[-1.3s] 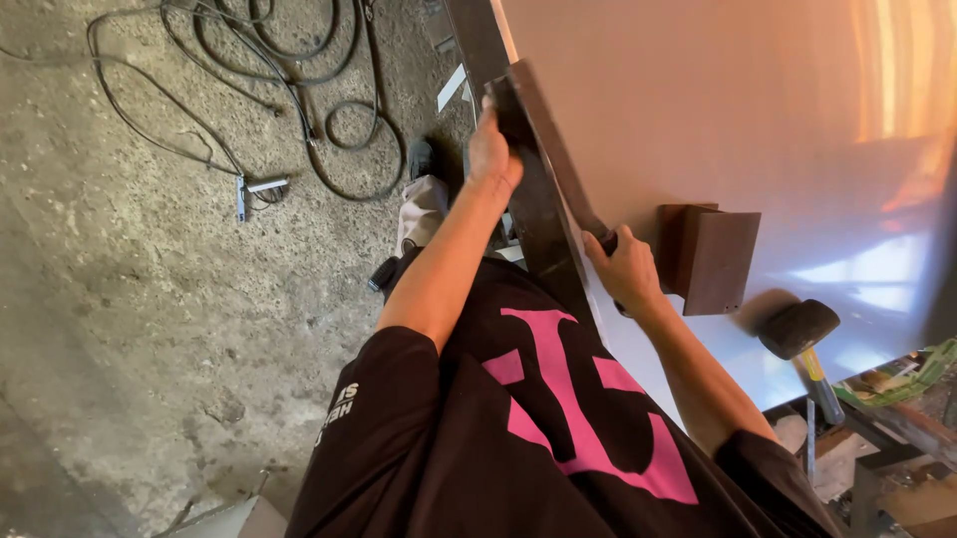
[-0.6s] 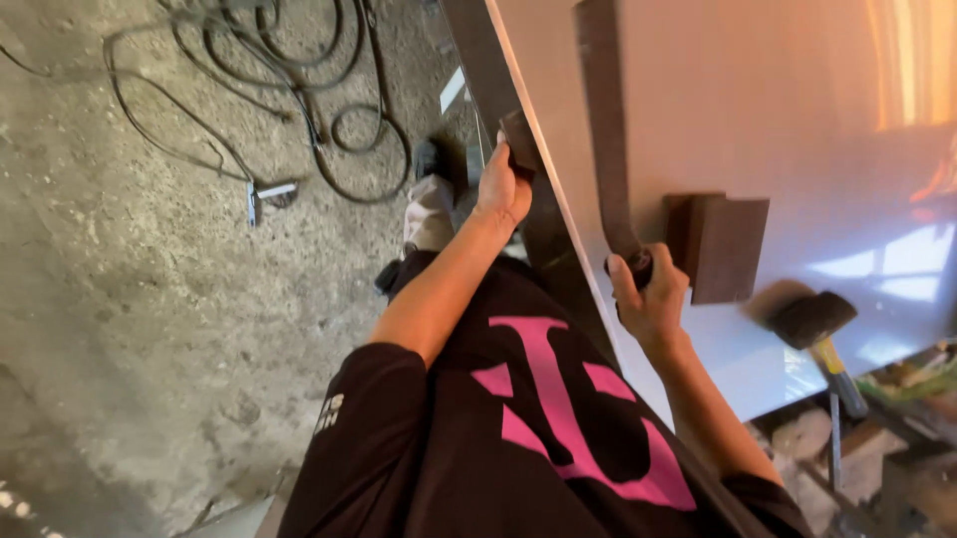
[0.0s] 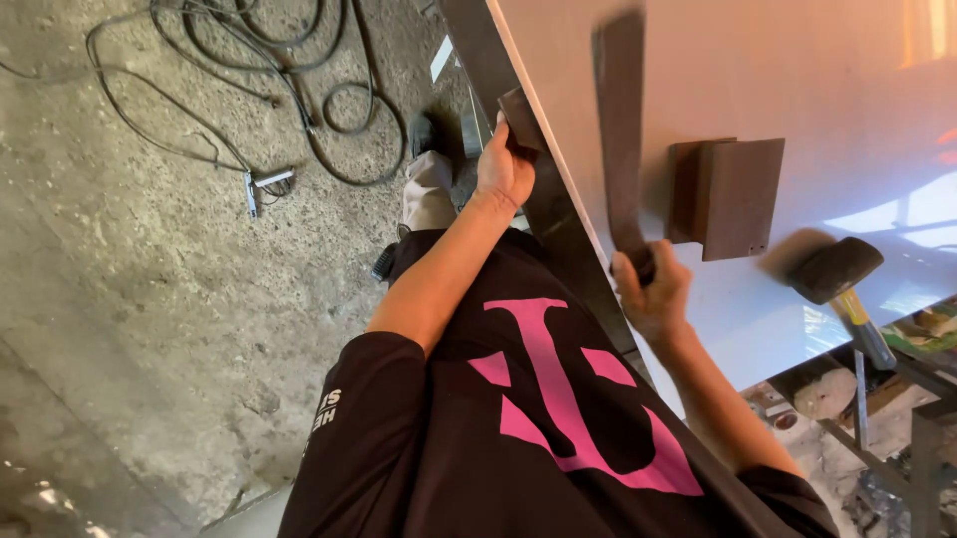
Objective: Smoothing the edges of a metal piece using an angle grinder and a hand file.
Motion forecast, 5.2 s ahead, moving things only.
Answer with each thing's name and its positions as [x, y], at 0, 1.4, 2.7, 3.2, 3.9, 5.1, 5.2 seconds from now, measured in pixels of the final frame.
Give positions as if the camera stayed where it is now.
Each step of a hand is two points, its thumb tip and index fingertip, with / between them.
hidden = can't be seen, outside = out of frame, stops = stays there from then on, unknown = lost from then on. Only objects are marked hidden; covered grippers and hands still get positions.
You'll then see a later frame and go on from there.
long flat steel bar with wrapped handle: [622, 164] [631, 120] [557, 82] outside outside outside outside
small dark steel backing block: [520, 120] [505, 74] outside outside outside outside outside
left hand: [504, 114]/[520, 98] [486, 67]/[506, 57] outside outside outside outside outside
right hand: [618, 252]/[634, 254] [593, 209]/[613, 216] [556, 137]/[579, 157] [525, 46]/[547, 61] outside outside outside

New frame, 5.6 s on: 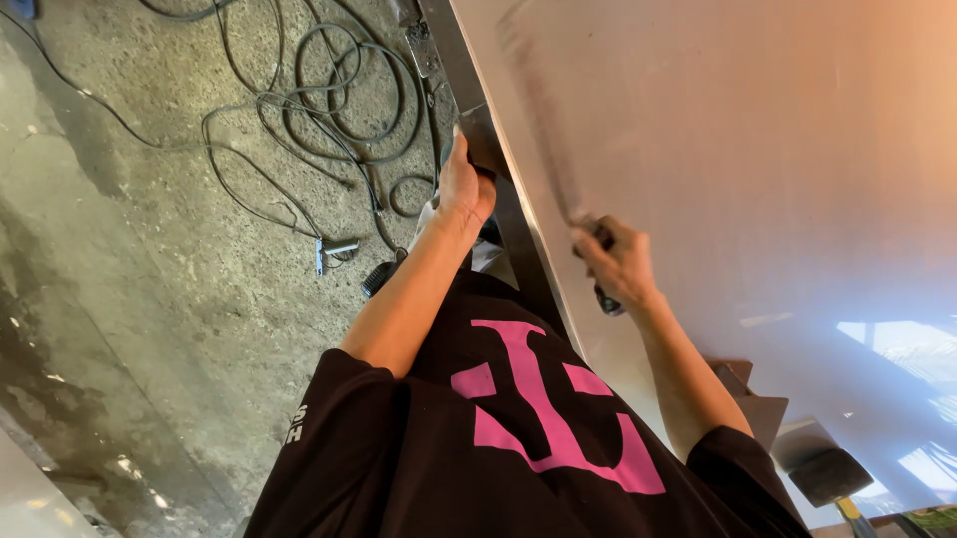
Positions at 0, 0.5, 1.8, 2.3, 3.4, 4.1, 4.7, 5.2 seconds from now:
long flat steel bar with wrapped handle: [559, 161] [545, 138] [572, 76] [579, 135] [630, 206] [597, 276] [568, 281] [582, 313]
small dark steel backing block: [480, 139] [479, 121] [479, 96] [499, 120] [508, 148] [505, 140] [480, 142] [487, 146]
left hand: [461, 132]/[484, 118] [461, 113]/[489, 108] [449, 77]/[469, 56] [464, 97]/[485, 106] [484, 129]/[515, 120] [536, 152]/[510, 146] [511, 158]/[494, 162] [519, 158]/[492, 154]
right hand: [577, 233]/[583, 242] [568, 210]/[577, 219] [571, 159]/[588, 180] [568, 226]/[587, 242] [581, 294]/[599, 308] [586, 347]/[606, 348] [564, 357]/[586, 359] [567, 365]/[591, 377]

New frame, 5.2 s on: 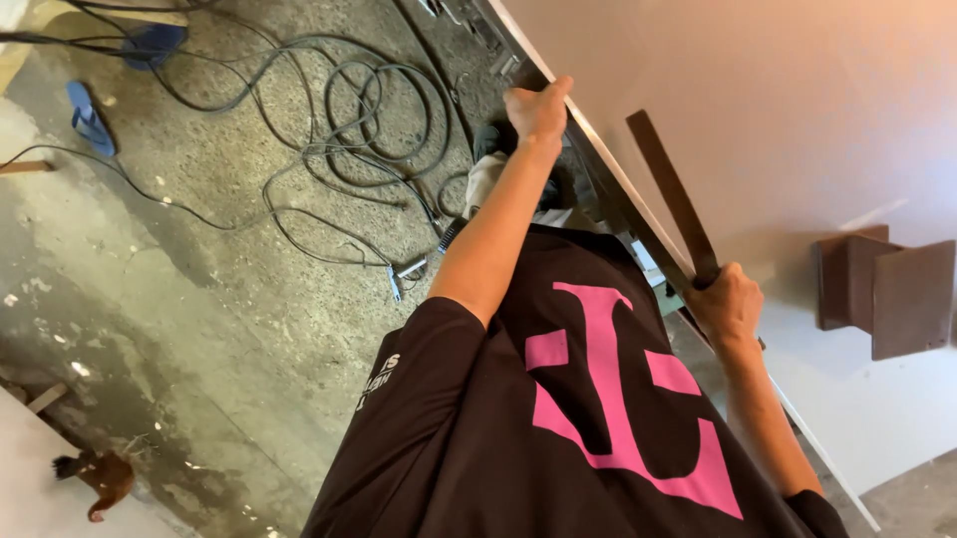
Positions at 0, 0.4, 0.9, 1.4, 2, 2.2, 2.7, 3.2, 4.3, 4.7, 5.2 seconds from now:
long flat steel bar with wrapped handle: [682, 214] [662, 221] [662, 185] [671, 105] [700, 96] [631, 177] [635, 171] [644, 171] outside [560, 35] [621, 0]
small dark steel backing block: [528, 78] [523, 95] [539, 107] [544, 104] [548, 116] [565, 143] [570, 153] [569, 152] [526, 86] [527, 108] [524, 100]
left hand: [564, 74]/[534, 87] [557, 88]/[526, 102] [506, 92]/[519, 102] [516, 101]/[537, 83] [520, 110]/[546, 92] [534, 128]/[557, 114] [554, 155]/[573, 134] [548, 139]/[572, 125] [503, 89]/[525, 62] [501, 83]/[530, 60] [497, 78]/[524, 55]
right hand: [684, 273]/[716, 278] [674, 290]/[700, 285] [680, 259]/[710, 253] [674, 204]/[697, 207] [670, 202]/[696, 205] [655, 210]/[685, 211] [670, 231]/[706, 231] [675, 252]/[699, 249] [593, 147]/[624, 141] [619, 146]/[652, 133] [657, 108]/[688, 104]

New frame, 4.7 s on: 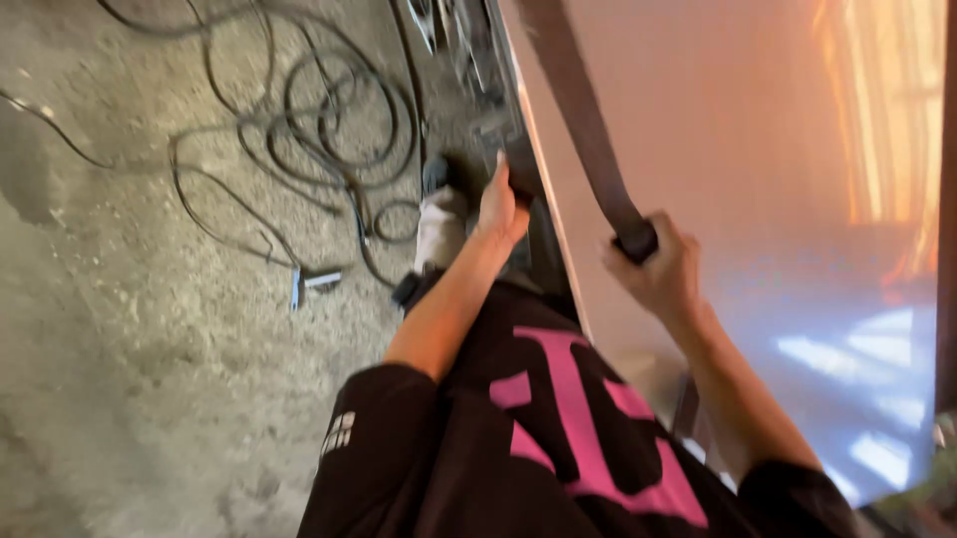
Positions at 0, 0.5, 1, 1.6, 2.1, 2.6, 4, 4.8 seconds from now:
long flat steel bar with wrapped handle: [589, 131] [642, 126] [649, 145] [596, 194] [605, 206] [590, 233] [606, 236] [626, 239]
small dark steel backing block: [519, 172] [518, 164] [521, 155] [521, 165] [524, 186] [525, 190] [539, 191] [472, 133]
left hand: [505, 142]/[535, 133] [502, 136]/[531, 126] [503, 149]/[527, 136] [502, 156]/[525, 150] [511, 179]/[532, 170] [510, 186]/[534, 182] [533, 159]/[549, 156] [457, 90]/[478, 107]
right hand: [608, 241]/[636, 239] [643, 220]/[666, 226] [643, 221]/[663, 222] [643, 260]/[659, 253] [642, 270]/[659, 266] [617, 316]/[633, 311] [615, 300]/[627, 302] [538, 168]/[565, 125]

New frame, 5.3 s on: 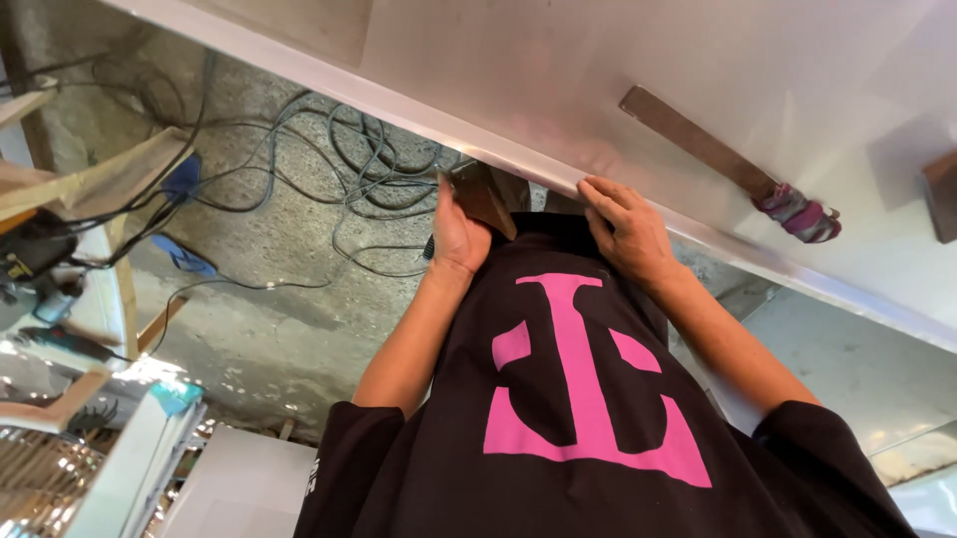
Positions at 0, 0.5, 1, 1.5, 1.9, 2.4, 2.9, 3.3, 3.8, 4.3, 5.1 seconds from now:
long flat steel bar with wrapped handle: [725, 161] [717, 165] [718, 167] [674, 177] [647, 146] [682, 71] [607, 186] [598, 127] [546, 159] [524, 120] outside
small dark steel backing block: [481, 197] [532, 198] [545, 199] [508, 179] [512, 171] [524, 169] [525, 166] [474, 130] [472, 136] [437, 107] [390, 84]
left hand: [442, 173]/[476, 156] [493, 181]/[518, 162] [541, 175]/[535, 157] [466, 183]/[488, 144] [472, 176]/[493, 142] [481, 179]/[504, 142] [484, 173]/[501, 173] [431, 143]/[458, 136] [412, 148]/[444, 108] [408, 126]/[439, 110] [322, 102]/[367, 89]
right hand: [588, 212]/[581, 184] [747, 223]/[781, 184] [766, 206]/[780, 176] [732, 211]/[741, 195] [702, 170]/[698, 182] [723, 142]/[722, 166] [678, 223]/[693, 223] [659, 199]/[678, 178] [611, 183]/[634, 183] [589, 167]/[610, 163] outside

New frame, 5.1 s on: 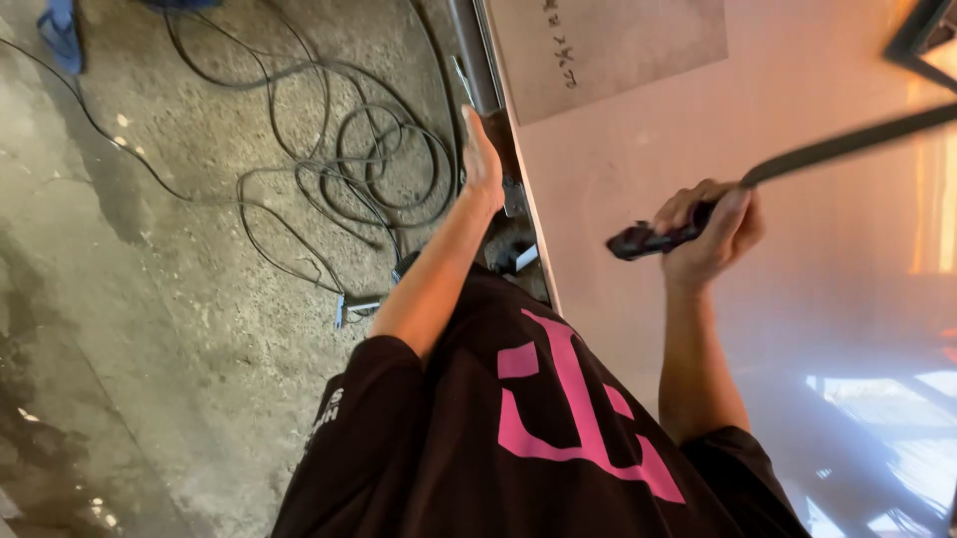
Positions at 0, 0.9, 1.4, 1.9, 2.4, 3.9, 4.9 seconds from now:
long flat steel bar with wrapped handle: [792, 161] [548, 127] [565, 173] [564, 216] [582, 196] [580, 258] [585, 241]
small dark steel backing block: [499, 142] [492, 120] [499, 134] [506, 167] [507, 158] [524, 194] [503, 126]
left hand: [464, 105]/[472, 127] [456, 91]/[467, 106] [455, 104]/[469, 116] [464, 122]/[473, 114] [470, 152]/[479, 143] [491, 198]/[501, 183] [536, 137]/[516, 129]
right hand: [709, 200]/[679, 209] [560, 179]/[567, 200] [579, 226]/[593, 239] [577, 262]/[597, 273] [593, 251]/[613, 262] [589, 317]/[605, 320] [576, 307]/[596, 290]

